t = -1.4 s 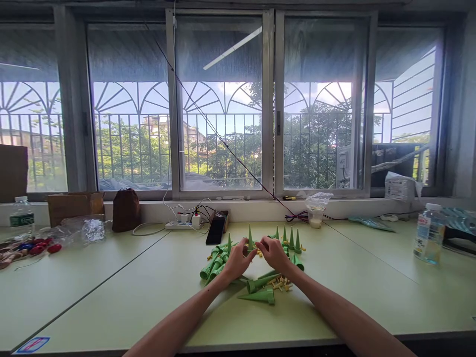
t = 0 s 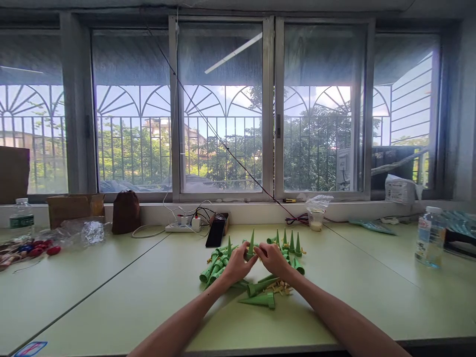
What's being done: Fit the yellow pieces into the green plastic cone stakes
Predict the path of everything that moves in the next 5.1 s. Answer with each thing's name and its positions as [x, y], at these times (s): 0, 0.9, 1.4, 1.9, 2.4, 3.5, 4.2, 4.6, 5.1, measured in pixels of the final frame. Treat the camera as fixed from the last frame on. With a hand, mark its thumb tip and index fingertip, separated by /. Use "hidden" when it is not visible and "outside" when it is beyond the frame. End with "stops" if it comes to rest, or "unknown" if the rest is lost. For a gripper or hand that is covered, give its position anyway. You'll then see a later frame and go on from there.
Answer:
left hand: [257, 255]/[253, 253] [256, 258]/[253, 254] [256, 260]/[252, 255] [255, 261]/[253, 256] [254, 262]/[252, 258] stops
right hand: [255, 247]/[261, 258] [254, 249]/[260, 260] [254, 250]/[260, 261] [254, 251]/[260, 262] [254, 254]/[259, 264] stops

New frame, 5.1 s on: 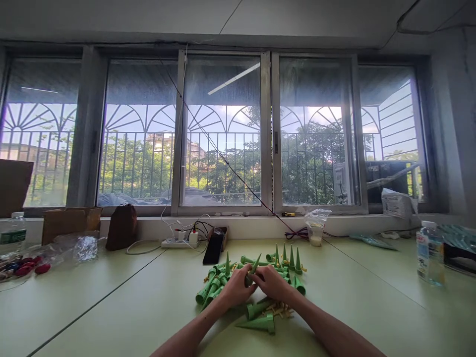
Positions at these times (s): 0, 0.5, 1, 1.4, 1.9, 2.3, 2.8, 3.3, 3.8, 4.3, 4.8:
left hand: [254, 284]/[254, 278] [254, 284]/[253, 278] [254, 284]/[253, 278] [253, 285]/[252, 277] [254, 285]/[253, 279] [253, 285]/[253, 278] [253, 285]/[253, 279] [250, 287]/[254, 278] [249, 287]/[255, 271] [250, 286]/[256, 268] [251, 285]/[255, 265]

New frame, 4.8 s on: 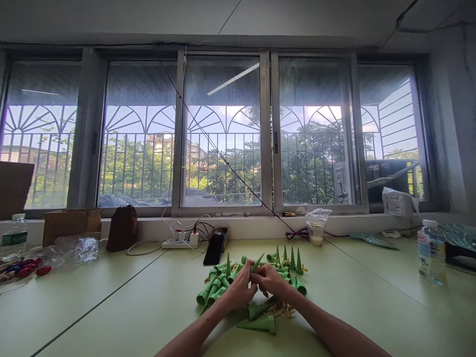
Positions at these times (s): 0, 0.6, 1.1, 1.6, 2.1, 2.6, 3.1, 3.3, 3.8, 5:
left hand: [252, 285]/[256, 265] [251, 286]/[256, 265] [252, 287]/[256, 264] [253, 284]/[257, 269] [254, 284]/[257, 266] [252, 286]/[256, 268] [251, 288]/[256, 275] stops
right hand: [249, 276]/[257, 288] [250, 276]/[258, 286] [251, 276]/[258, 287] [253, 278]/[258, 288] [253, 279]/[256, 288] [254, 280]/[258, 288] [252, 281]/[254, 290] [253, 282]/[256, 291] stops

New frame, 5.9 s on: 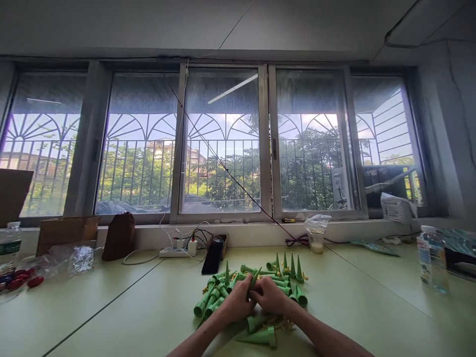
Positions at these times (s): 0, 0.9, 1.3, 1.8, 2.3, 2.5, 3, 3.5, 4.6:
green plastic cone stake: [253, 283] [253, 282] [253, 282] [249, 275] stops
left hand: [250, 302]/[257, 283] [249, 302]/[257, 286] [250, 301]/[256, 285] [250, 289]/[254, 276] [251, 282]/[251, 277] stops
right hand: [254, 296]/[259, 302] [254, 296]/[259, 303] [254, 295]/[257, 304] [250, 285]/[251, 293] [251, 281]/[253, 287] [252, 280]/[254, 287] [254, 281]/[256, 290] [251, 281]/[253, 288] [251, 282]/[254, 292]

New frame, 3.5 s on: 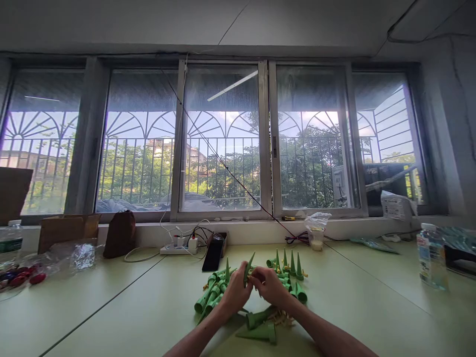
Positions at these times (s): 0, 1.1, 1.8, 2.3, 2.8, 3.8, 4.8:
left hand: [250, 281]/[251, 274] [251, 281]/[252, 274] [253, 278]/[250, 268] [255, 276]/[251, 266] [256, 277]/[252, 266] [257, 278]/[254, 267] [251, 261]/[253, 264]

